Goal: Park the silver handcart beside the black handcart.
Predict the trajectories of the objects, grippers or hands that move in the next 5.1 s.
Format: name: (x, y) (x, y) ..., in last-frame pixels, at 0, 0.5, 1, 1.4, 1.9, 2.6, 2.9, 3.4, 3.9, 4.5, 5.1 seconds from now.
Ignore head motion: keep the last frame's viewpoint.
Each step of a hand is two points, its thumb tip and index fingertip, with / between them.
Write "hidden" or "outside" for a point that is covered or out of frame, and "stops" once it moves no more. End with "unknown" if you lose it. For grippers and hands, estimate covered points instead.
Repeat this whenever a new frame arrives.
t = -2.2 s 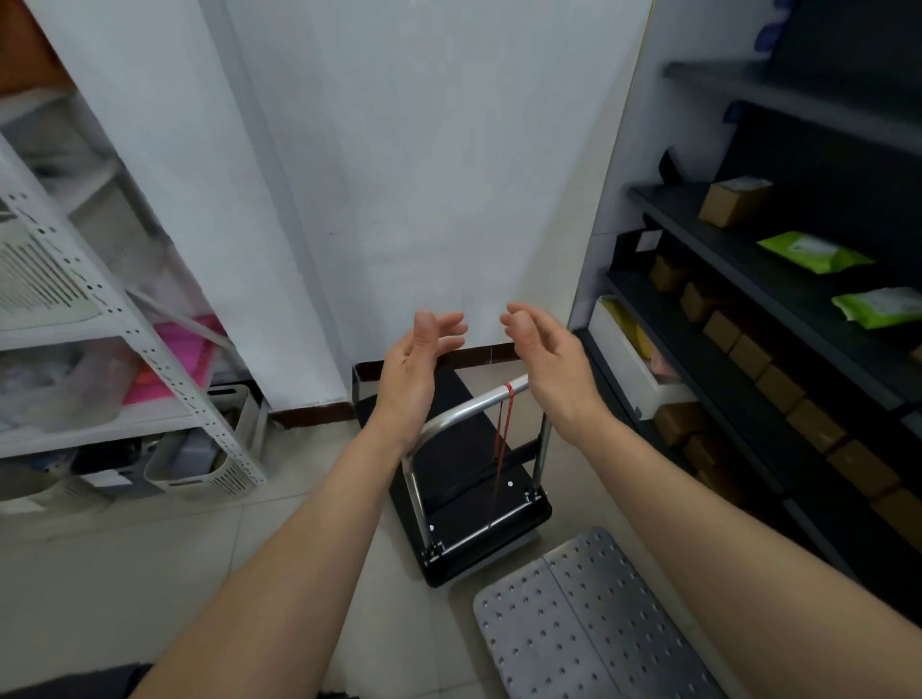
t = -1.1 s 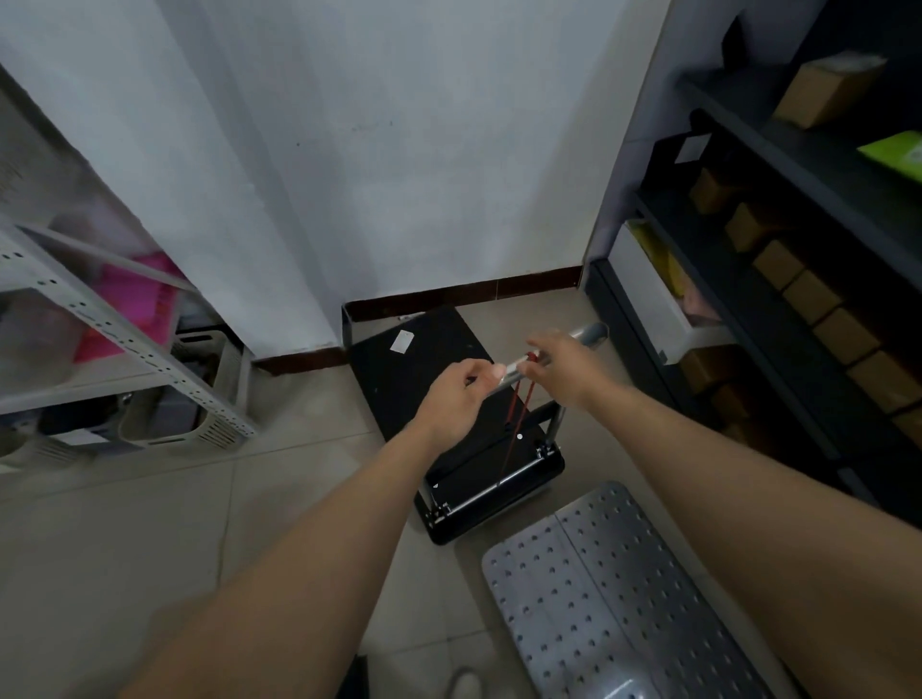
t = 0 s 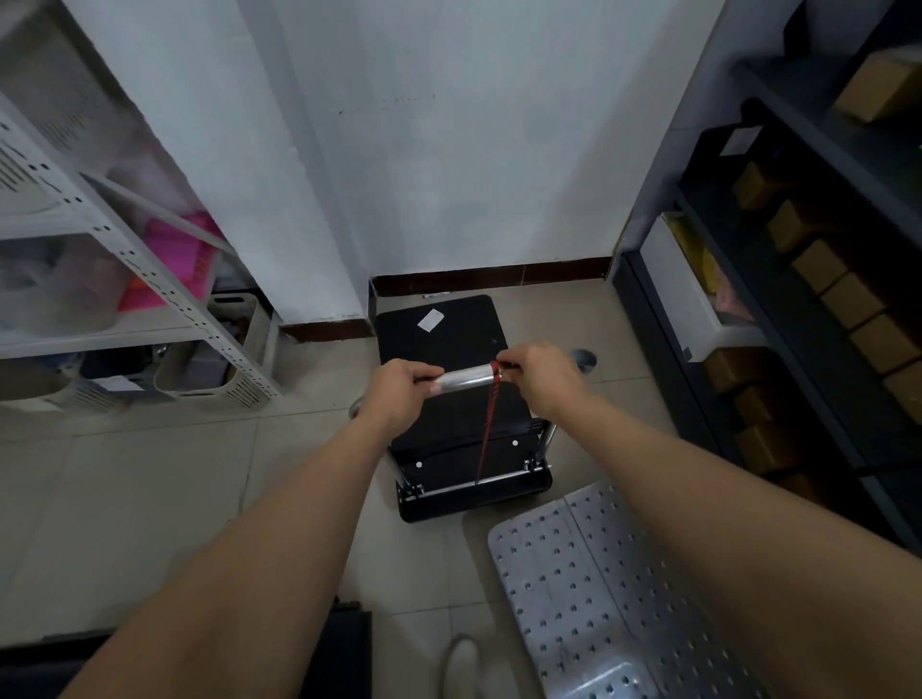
black handcart: (464, 418) (445, 406) (439, 385) (437, 379) (450, 395) stops
left hand: (435, 383)/(441, 367) (405, 366)/(413, 353) (391, 334)/(397, 323) (385, 316)/(391, 307) (401, 266)/(380, 251) (475, 167)/(471, 152) unknown
right hand: (511, 369)/(498, 366) (489, 357)/(470, 351) (453, 323)/(452, 324) (445, 315)/(446, 313) (430, 264)/(448, 247) (567, 173)/(556, 160) unknown

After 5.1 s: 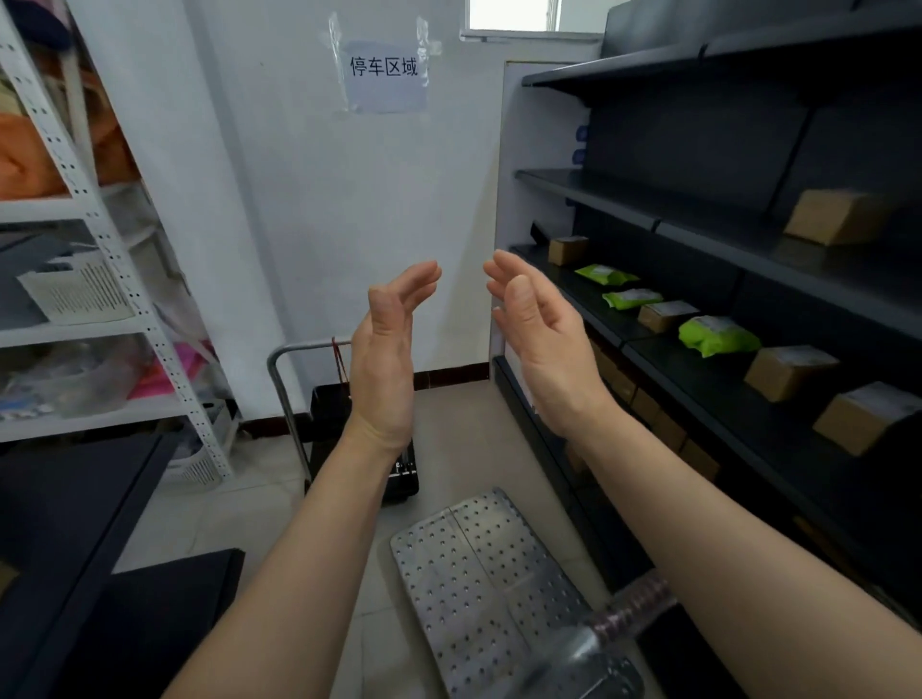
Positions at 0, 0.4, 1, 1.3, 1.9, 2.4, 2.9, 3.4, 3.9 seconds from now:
silver handcart: (504, 613) (504, 613) (504, 613) (638, 639) (626, 647) outside outside outside (596, 657)
left hand: (391, 285)/(442, 264) (676, 367)/(656, 338) (690, 556)/(652, 554) (658, 613)/(631, 612) (623, 645)/(609, 630) outside/(594, 696) outside outside/(565, 691) (553, 645)/(543, 615)
right hand: (507, 282)/(490, 252) (722, 344)/(664, 314) (688, 548)/(670, 522) (681, 582)/(664, 551) (674, 601)/(672, 595) (683, 695)/(682, 684) outside outside (630, 630)/(634, 629)

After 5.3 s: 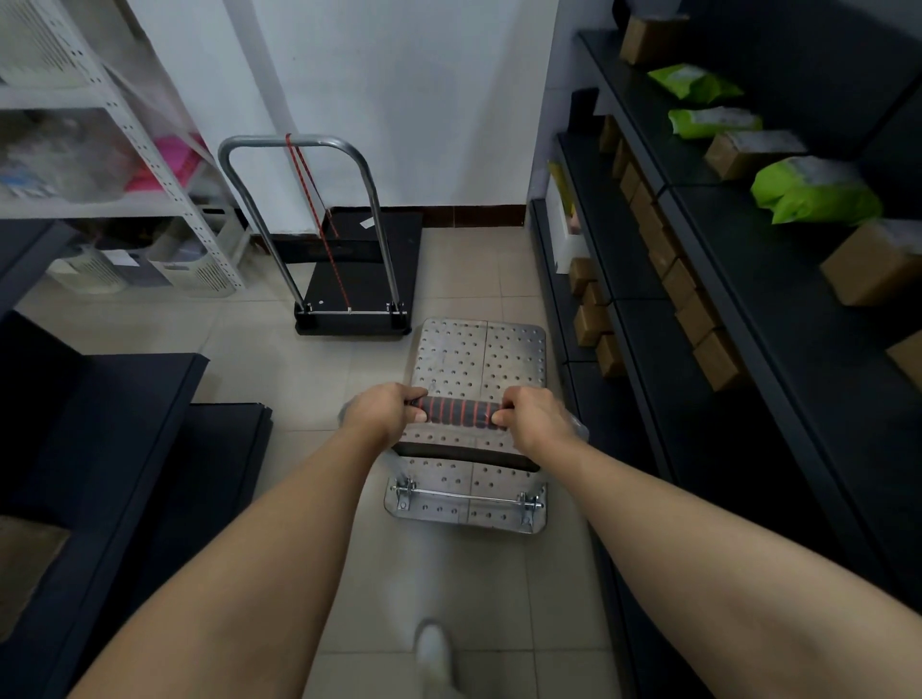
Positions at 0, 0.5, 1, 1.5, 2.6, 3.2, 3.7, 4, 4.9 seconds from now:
silver handcart: (471, 435) (467, 393) (469, 357) (482, 329) (482, 266) (459, 235) (468, 215) (479, 199) (484, 170)
left hand: (420, 413)/(424, 392) (432, 365)/(438, 352) (451, 320)/(455, 314) (466, 290)/(469, 289) (457, 235)/(459, 228) (440, 207)/(444, 202) (456, 186)/(459, 182) (465, 171)/(468, 171) (462, 148)/(470, 141)
right hand: (496, 409)/(505, 412) (502, 361)/(507, 366) (517, 320)/(521, 325) (528, 288)/(527, 296) (515, 224)/(517, 234) (490, 201)/(493, 210) (508, 180)/(508, 188) (516, 165)/(516, 173) (513, 135)/(513, 146)

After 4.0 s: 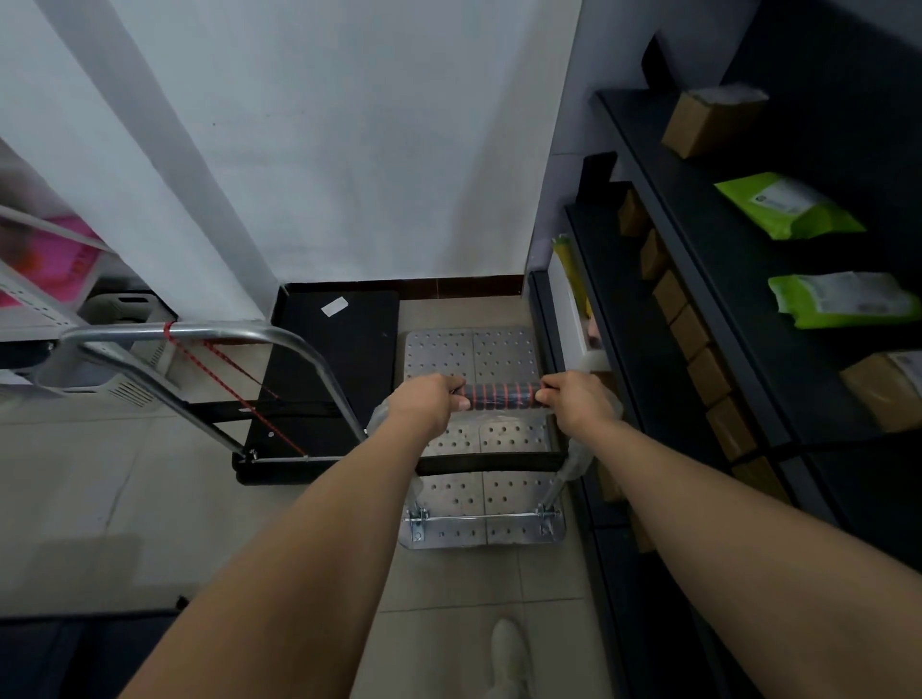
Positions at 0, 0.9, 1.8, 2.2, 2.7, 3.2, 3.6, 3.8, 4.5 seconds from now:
silver handcart: (481, 442) (479, 393) (462, 377) (450, 377) (465, 373) (470, 360) (469, 349) (468, 348) (461, 343)
left hand: (458, 399)/(462, 383) (450, 331)/(461, 310) (334, 306)/(333, 287) (363, 303)/(366, 284) (431, 301)/(441, 294) (439, 279)/(446, 276) (436, 268)/(446, 269) (429, 265)/(441, 265) (425, 244)/(419, 230)
right hand: (541, 390)/(539, 391) (529, 314)/(528, 323) (406, 300)/(410, 304) (398, 299)/(405, 296) (481, 307)/(476, 300) (488, 279)/(486, 274) (486, 271)/(484, 261) (477, 272)/(476, 259) (458, 250)/(468, 239)

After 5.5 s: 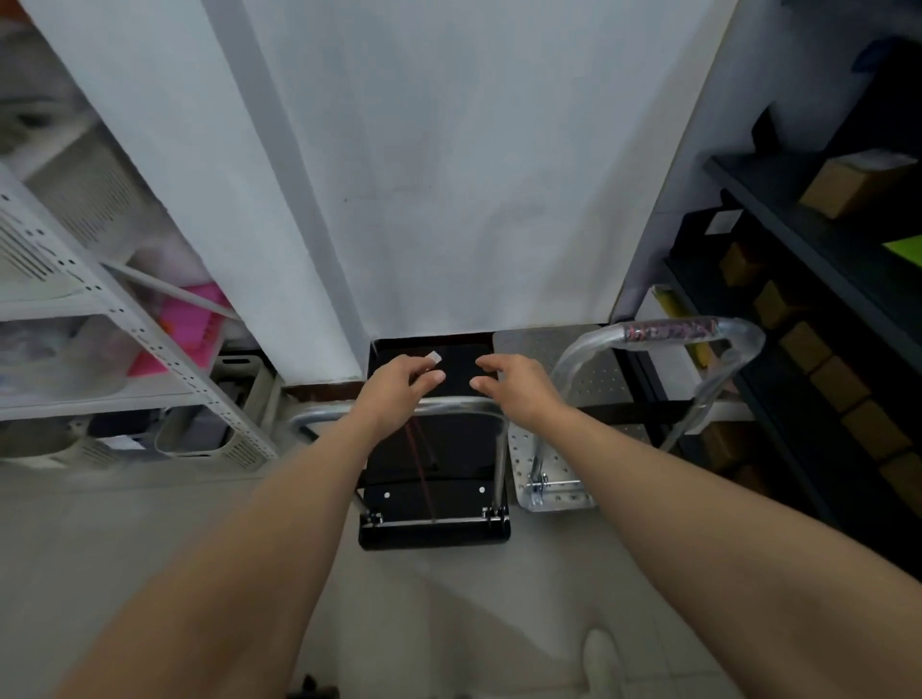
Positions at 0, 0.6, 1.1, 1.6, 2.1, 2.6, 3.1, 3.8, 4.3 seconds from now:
left hand: (442, 372)/(435, 363) (401, 409)/(399, 395) (389, 399)/(401, 388) (394, 382)/(404, 370) (399, 375)/(411, 366) (448, 372)/(458, 358) (456, 368)/(466, 363) (452, 379)/(465, 379) (448, 372)/(462, 368)
right hand: (473, 377)/(478, 355) (451, 415)/(451, 402) (454, 407)/(450, 393) (455, 389)/(452, 373) (509, 353)/(505, 347) (597, 358)/(590, 327) (634, 381)/(612, 367) (634, 403)/(615, 379) (629, 404)/(610, 378)

